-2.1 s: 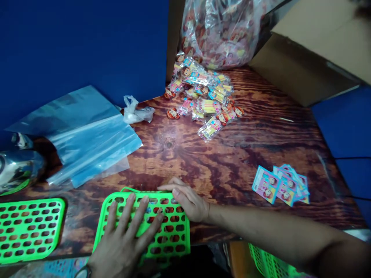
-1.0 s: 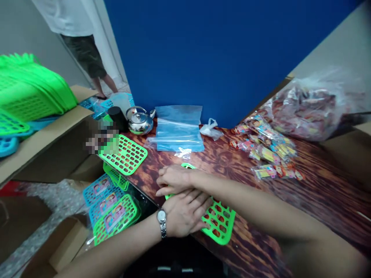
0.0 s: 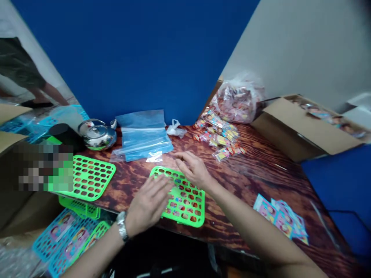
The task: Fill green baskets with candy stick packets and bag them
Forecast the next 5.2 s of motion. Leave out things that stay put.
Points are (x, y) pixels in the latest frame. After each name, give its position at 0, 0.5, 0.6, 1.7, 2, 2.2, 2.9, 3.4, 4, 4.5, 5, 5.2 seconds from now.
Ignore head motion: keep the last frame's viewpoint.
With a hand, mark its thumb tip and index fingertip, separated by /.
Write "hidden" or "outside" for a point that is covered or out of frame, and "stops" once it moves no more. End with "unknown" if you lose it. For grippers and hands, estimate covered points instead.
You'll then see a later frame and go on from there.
green lidded basket filled with candy packets: (177, 197) (178, 192) (180, 188) (181, 192) stops
clear plastic bag: (144, 137) (144, 137) (144, 137) (150, 133) (152, 129) (155, 129) (171, 144) (172, 144) (165, 153) (168, 137) (161, 138) (170, 144)
left hand: (167, 197)/(176, 183) (163, 181)/(165, 165) (163, 181)/(164, 165) (140, 127)/(133, 136) (139, 126)/(136, 135) (136, 126)/(136, 136) (162, 128)/(158, 130) (151, 143)/(151, 139) (149, 136)/(149, 134) (160, 141)/(160, 132) (153, 151)/(148, 132) (165, 154)/(171, 146)
right hand: (175, 163)/(170, 157) (178, 203)/(176, 174) (183, 189)/(179, 170) (185, 164)/(182, 154) (178, 134)/(176, 133) (178, 129)/(176, 132) (155, 136)/(159, 133) (178, 123)/(174, 123) (168, 140)/(154, 133) (178, 130)/(182, 114) (182, 136)/(170, 126) (175, 139)/(167, 130)

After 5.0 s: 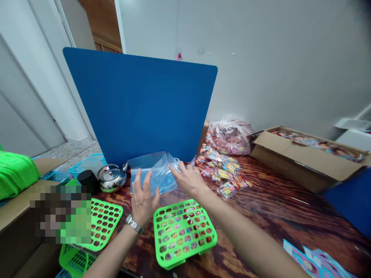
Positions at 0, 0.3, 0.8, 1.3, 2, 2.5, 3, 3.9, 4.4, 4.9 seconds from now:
green lidded basket filled with candy packets: (184, 232) (184, 232) (184, 232) (184, 232) (182, 234) (196, 245) (196, 245) (195, 239) (196, 247) (195, 250)
clear plastic bag: (163, 176) (172, 181) (169, 189) (180, 147) (184, 192) (165, 194) (173, 156) (175, 189) (177, 197) (179, 199)
left hand: (157, 188)/(152, 172) (166, 190)/(171, 183) (157, 181)/(158, 176) (153, 184)/(161, 168) (167, 202)/(170, 189) (149, 201)/(150, 194) (154, 167)/(153, 154) (167, 222)/(167, 208) (170, 218)/(165, 207) (172, 234)/(174, 222)
right hand: (180, 173)/(170, 165) (174, 177)/(167, 169) (177, 180)/(171, 176) (201, 177)/(194, 168) (200, 207)/(193, 193) (181, 184)/(177, 180) (202, 164)/(195, 149) unknown

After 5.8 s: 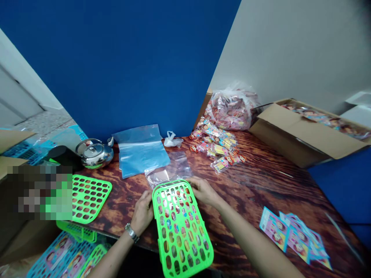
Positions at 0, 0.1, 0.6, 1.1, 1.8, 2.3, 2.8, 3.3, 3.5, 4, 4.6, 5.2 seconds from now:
green lidded basket filled with candy packets: (181, 228) (181, 228) (182, 229) (182, 230) (182, 230) (184, 234) (184, 233) (182, 231) (183, 231) (188, 233) (184, 233) (170, 241)
clear plastic bag: (169, 173) (169, 173) (168, 174) (167, 175) (170, 180) (168, 177) (170, 180) (169, 182) (171, 190) (180, 192) (175, 198) (167, 209)
left hand: (156, 201)/(161, 197) (157, 198)/(162, 192) (157, 192)/(157, 191) (153, 192)/(154, 192) (149, 200)/(152, 195) (180, 195)/(174, 196) (154, 196)/(154, 196) (149, 215)/(153, 207) (151, 225)/(158, 219) (150, 210)/(149, 204) (160, 214)/(173, 209) (144, 225)/(159, 227)
right hand: (189, 187)/(180, 183) (187, 186)/(179, 185) (184, 182)/(184, 186) (185, 179)/(182, 176) (190, 192)/(187, 193) (189, 194)/(186, 195) (190, 194)/(187, 197) (195, 198)/(191, 200) (201, 207)/(196, 208) (211, 206)/(207, 206) (204, 203)/(190, 201) (206, 216)/(192, 211)

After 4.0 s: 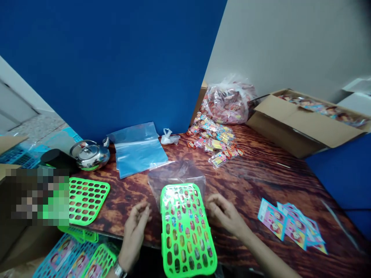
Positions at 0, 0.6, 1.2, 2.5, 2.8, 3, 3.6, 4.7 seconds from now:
green lidded basket filled with candy packets: (187, 229) (182, 229) (169, 238) (173, 241) (175, 240) (167, 210) (165, 206) (169, 202)
clear plastic bag: (178, 189) (173, 196) (165, 207) (170, 214) (170, 222) (166, 201) (165, 200) (169, 199)
left hand: (149, 208)/(148, 203) (158, 212)/(171, 207) (142, 224)/(157, 225) unknown
right hand: (209, 202)/(206, 201) (201, 199)/(188, 198) (204, 212)/(190, 208) (199, 237)/(185, 213) (196, 248)/(187, 224) (191, 217)/(183, 199) (195, 203)/(191, 205) (183, 233)/(179, 203)

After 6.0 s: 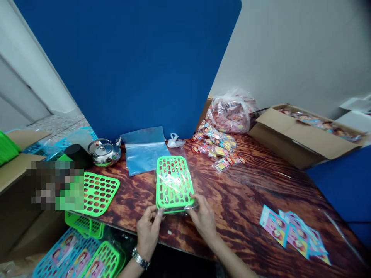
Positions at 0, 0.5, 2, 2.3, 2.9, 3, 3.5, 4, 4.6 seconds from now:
clear plastic bag: (174, 188) (177, 187) hidden hidden (184, 183) (184, 183) (181, 182) stops
cartoon picture card: (298, 240) (298, 240) (283, 226) (284, 225) (192, 231) (195, 217) (181, 195) (174, 179) (175, 176)
right hand: (191, 204)/(191, 197) (200, 203)/(196, 193) (260, 223)/(277, 230) (270, 220)/(272, 223) (206, 225)/(206, 229) (205, 215)/(204, 219) (186, 231)/(181, 214) (173, 206)/(169, 189) (180, 218)/(171, 205)

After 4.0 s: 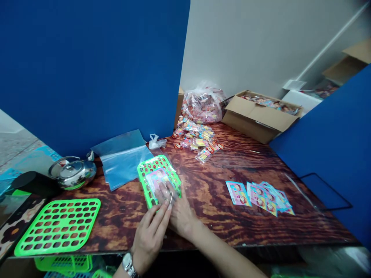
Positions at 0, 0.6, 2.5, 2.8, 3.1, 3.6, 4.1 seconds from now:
green lidded basket filled with candy packets: (161, 183) (161, 183) hidden hidden outside stops
clear plastic bag: (162, 187) (162, 187) hidden hidden outside stops
cartoon picture card: (159, 182) (159, 179) hidden hidden outside stops
green perforated basket lid: (58, 226) (58, 226) (58, 226) (58, 226) (58, 226) (63, 227) (78, 217)
left hand: (160, 222)/(172, 208) (161, 238)/(174, 226) unknown
right hand: (162, 210)/(155, 194) (171, 221)/(160, 211) outside/(101, 274) (139, 275)/(132, 239) (120, 266)/(110, 237) (87, 251)/(76, 240) (99, 238)/(90, 229)

